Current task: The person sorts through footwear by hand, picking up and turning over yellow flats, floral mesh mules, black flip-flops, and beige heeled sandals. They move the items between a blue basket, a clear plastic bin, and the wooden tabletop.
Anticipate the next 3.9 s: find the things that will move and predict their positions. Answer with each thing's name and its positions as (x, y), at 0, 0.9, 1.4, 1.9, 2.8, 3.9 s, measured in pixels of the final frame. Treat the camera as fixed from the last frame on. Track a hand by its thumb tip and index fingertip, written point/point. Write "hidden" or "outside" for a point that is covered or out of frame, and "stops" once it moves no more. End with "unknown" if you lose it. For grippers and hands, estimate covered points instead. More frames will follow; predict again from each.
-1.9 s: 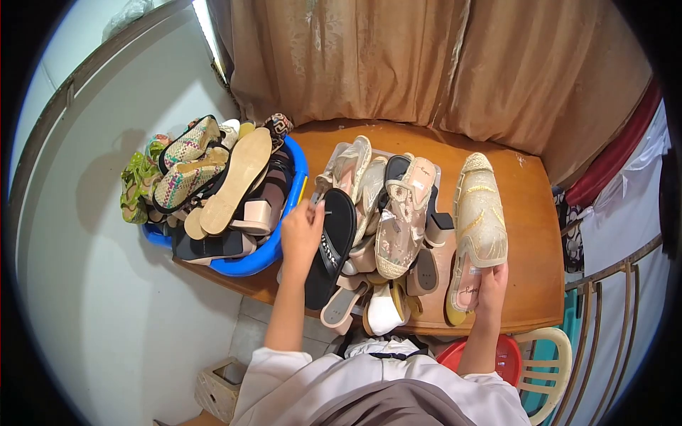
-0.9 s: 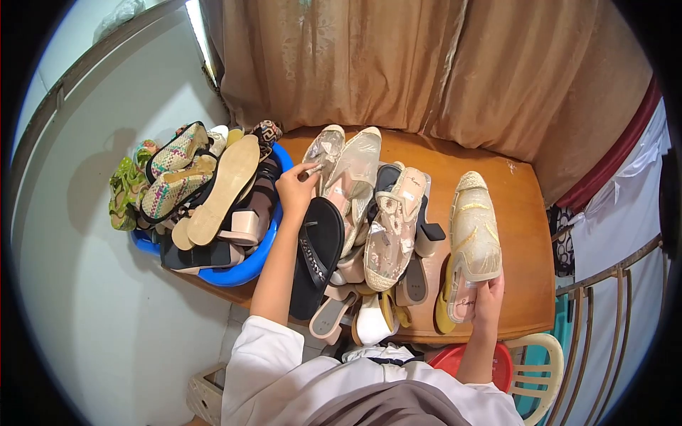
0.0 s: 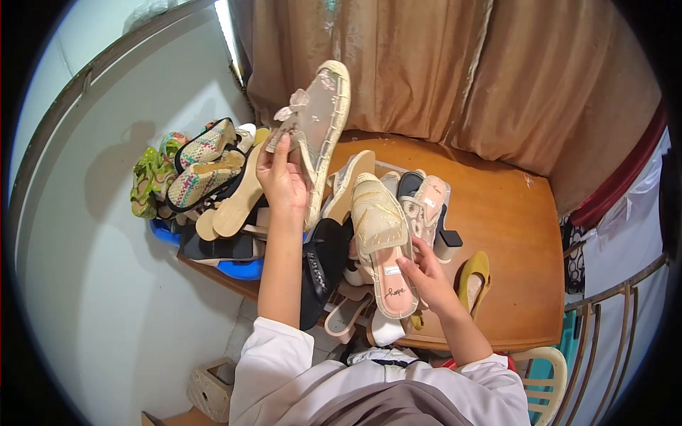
beige mesh mule with gold stripes: (384, 241) (353, 230) stops
floral mesh mule: (314, 138) (383, 202) (436, 217) (458, 232) (497, 268) (489, 288)
left hand: (283, 139)/(277, 131) (367, 228)/(357, 213) (420, 238)/(398, 192) (426, 239)/(406, 191) (462, 250)/(456, 219) (448, 285)/(456, 250)
right hand: (400, 259)/(405, 236) (359, 263)/(395, 200) (429, 244)/(440, 208) (459, 259)/(466, 213) (479, 300)/(514, 232) (498, 267)/(508, 244)

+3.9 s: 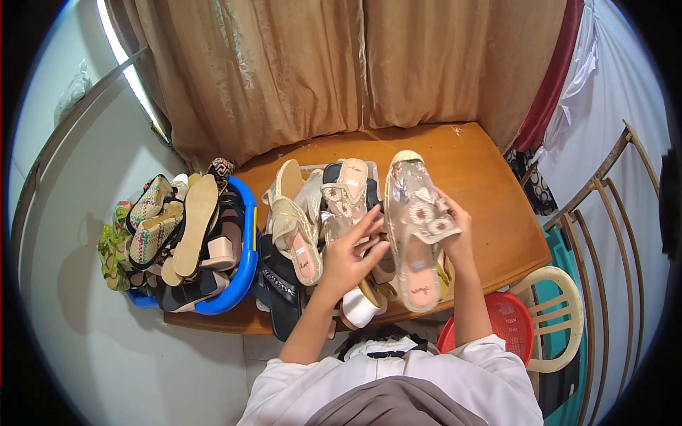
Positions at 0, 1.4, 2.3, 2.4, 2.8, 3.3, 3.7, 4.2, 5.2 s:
floral mesh mule: (416, 229) (401, 222) (348, 219) stops
floral mesh mule: (347, 204) (335, 215) (326, 200) (330, 217) (380, 192) (390, 189) (396, 197) (393, 207) (422, 228)
left hand: (382, 244)/(376, 210) (309, 235)/(311, 230) (280, 230)/(259, 200) (292, 227)/(270, 188) (312, 179)/(279, 161) (385, 205)/(349, 171) (361, 214)/(354, 171) (362, 221)/(355, 184) (343, 179)/(333, 161)
right hand: (431, 211)/(433, 187) (426, 198)/(427, 186) (392, 204)/(398, 150) (387, 203)/(381, 156) (380, 207)/(390, 181) (399, 193)/(418, 156) (413, 195)/(424, 167) (413, 206)/(420, 173) (480, 185)/(458, 183)

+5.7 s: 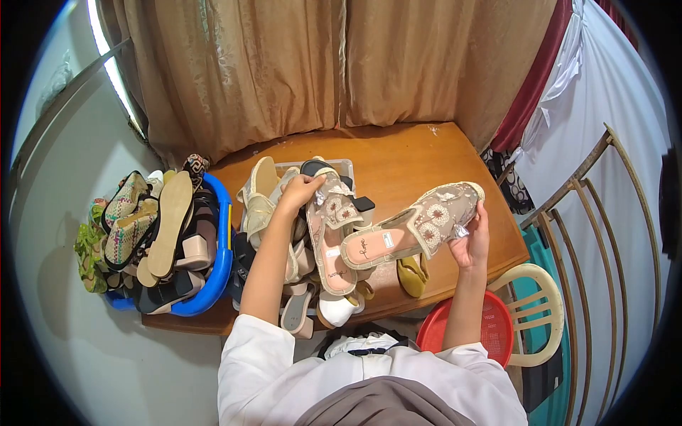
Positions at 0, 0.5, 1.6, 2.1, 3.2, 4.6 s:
floral mesh mule: (332, 227) (329, 223) (343, 211) (347, 219) (342, 223) (445, 242)
floral mesh mule: (418, 226) (414, 227) (434, 214) (416, 219) (398, 222) (445, 247)
left hand: (324, 177)/(315, 185) (325, 163)/(318, 169) (249, 215)/(267, 193) (268, 216)/(281, 202) (268, 220)/(277, 203) (305, 248)/(307, 247)
right hand: (482, 202)/(462, 192) (476, 210)/(457, 199) (484, 216)/(468, 199) (468, 218)/(449, 202) (456, 211)/(443, 201) (450, 241)/(448, 237)

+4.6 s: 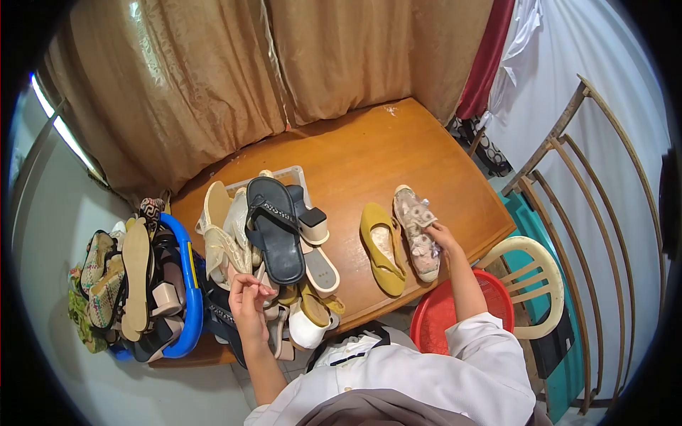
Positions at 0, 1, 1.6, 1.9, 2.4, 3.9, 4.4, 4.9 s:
beige mesh mule with gold stripes: (230, 259) (230, 259) (190, 273) (210, 273) (201, 280) stops
black flip-flop with studded strap: (275, 228) (275, 228) (269, 233) (265, 230) (262, 233) (203, 297) stops
white mesh mule with leaf pattern: (240, 218) (240, 218) (240, 218) (240, 218) (226, 247) (272, 237) (269, 252) (266, 257)
left hand: (254, 284)/(255, 282) (244, 298)/(228, 289) (210, 307)/(192, 292) (233, 313)/(224, 294) (235, 285)/(222, 264) (292, 301)/(289, 289) (270, 296)/(222, 254) (260, 280)/(210, 257)
right hand: (424, 229)/(421, 224) (344, 266)/(340, 242) (299, 282)/(281, 257) (296, 271)/(279, 249) (327, 250)/(307, 238) (283, 280)/(292, 231) (285, 264)/(289, 229) (269, 265)/(280, 225)

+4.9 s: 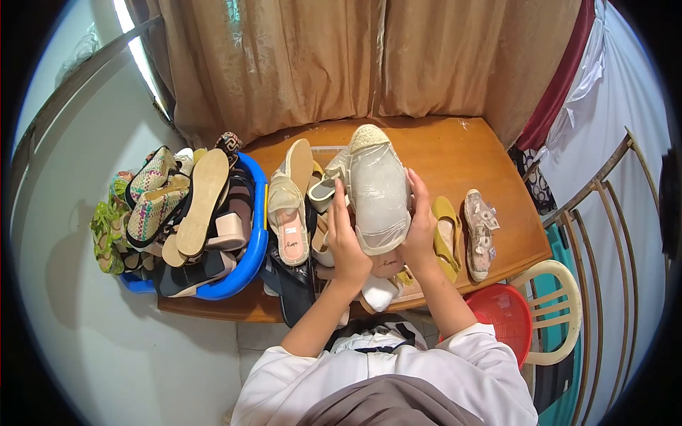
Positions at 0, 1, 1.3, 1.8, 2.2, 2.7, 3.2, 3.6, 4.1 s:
white mesh mule with leaf pattern: (379, 202) (374, 210) (367, 214) (365, 216) (355, 215) (355, 207) (332, 203) (319, 231) (309, 220)
left hand: (379, 217)/(342, 181) (354, 218)/(336, 184) (350, 219)/(333, 185) (351, 219)/(340, 188) (344, 219)/(323, 189) (357, 238)/(341, 216) (325, 218)/(335, 212) (316, 236)/(326, 247) (297, 236)/(286, 231)
right hand: (386, 208)/(414, 171) (383, 218)/(395, 184) (376, 221)/(384, 186) (378, 221)/(372, 197) (371, 226)/(379, 190) (366, 212)/(377, 178) (356, 223)/(358, 200) (394, 210)/(387, 199) (398, 209)/(383, 211)

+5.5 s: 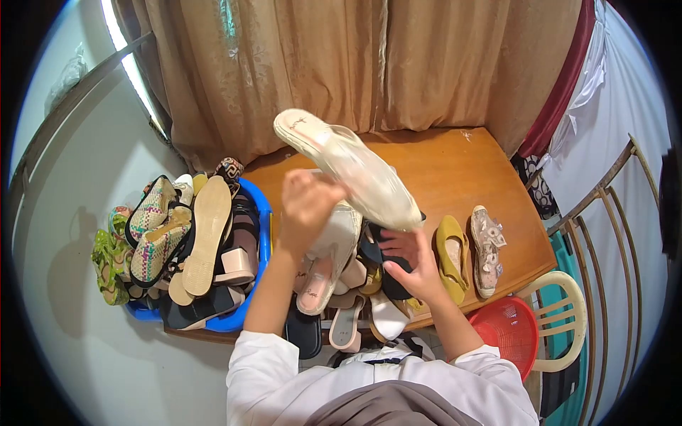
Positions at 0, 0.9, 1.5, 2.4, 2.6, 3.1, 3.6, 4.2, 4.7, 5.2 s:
white mesh mule with leaf pattern: (352, 170) (368, 262) (377, 261) (354, 276) (352, 274) (336, 277) (338, 276) (273, 266) (252, 286) (270, 282)
left hand: (341, 195)/(343, 192) (348, 273)/(339, 229) (353, 277)/(339, 248) (326, 291)/(317, 264) (327, 290)/(315, 266) (309, 292)/(298, 267) (308, 296)/(297, 266) (280, 306)/(272, 285) (292, 335)/(261, 291) (311, 320)/(285, 278)
right hand: (382, 266)/(396, 226) (418, 225)/(401, 197) (388, 269)/(409, 222) (381, 278)/(384, 244) (366, 277)/(381, 237) (356, 286)/(373, 234) (370, 288)/(370, 234) (361, 242)/(357, 215) (335, 228)/(357, 211) (332, 223)/(351, 213)

